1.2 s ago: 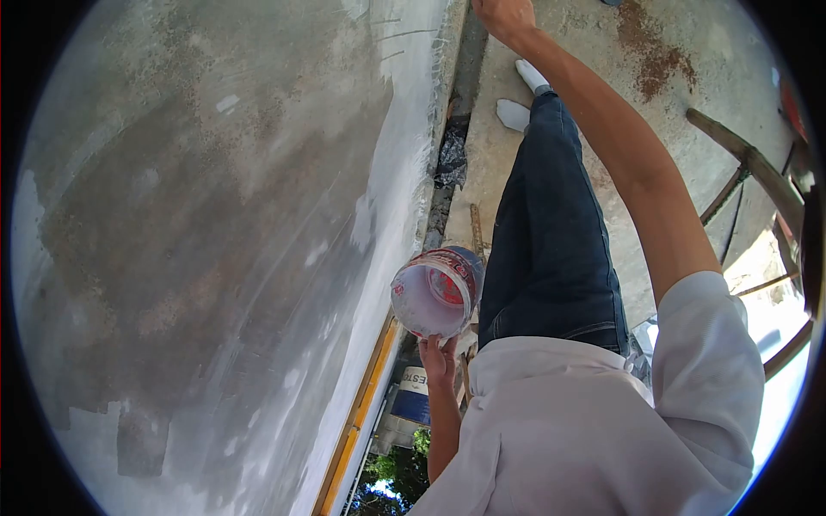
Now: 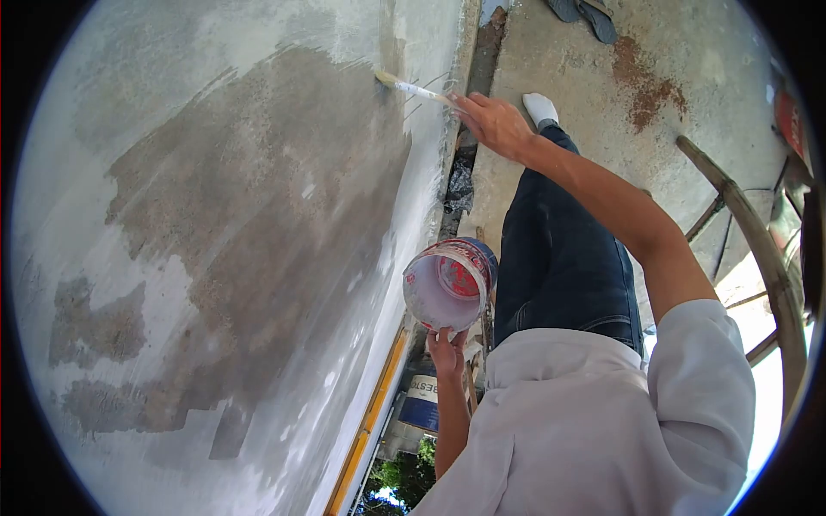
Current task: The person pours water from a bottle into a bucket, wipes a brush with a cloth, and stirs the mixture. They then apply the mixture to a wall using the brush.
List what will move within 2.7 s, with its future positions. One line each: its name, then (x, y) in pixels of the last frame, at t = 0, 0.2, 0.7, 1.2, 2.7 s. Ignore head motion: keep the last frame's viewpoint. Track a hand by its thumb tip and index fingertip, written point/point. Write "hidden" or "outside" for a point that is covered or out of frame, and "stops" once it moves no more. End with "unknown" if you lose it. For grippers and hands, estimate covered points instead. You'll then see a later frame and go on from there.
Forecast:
paintbrush with white handle: (416, 90) (417, 150) (418, 14) (396, 94) (401, 186)
small red and blue plastic paint bucket: (449, 285) (449, 286) (450, 293) (445, 298) (440, 304)
left hand: (448, 327)/(442, 322) (448, 328)/(441, 323) (452, 336)/(446, 332) (450, 340)/(445, 330) (445, 344)/(446, 337)
right hand: (458, 117)/(451, 99) (451, 152)/(438, 143) (467, 43)/(459, 22) (453, 88)/(436, 74) (449, 190)/(436, 172)

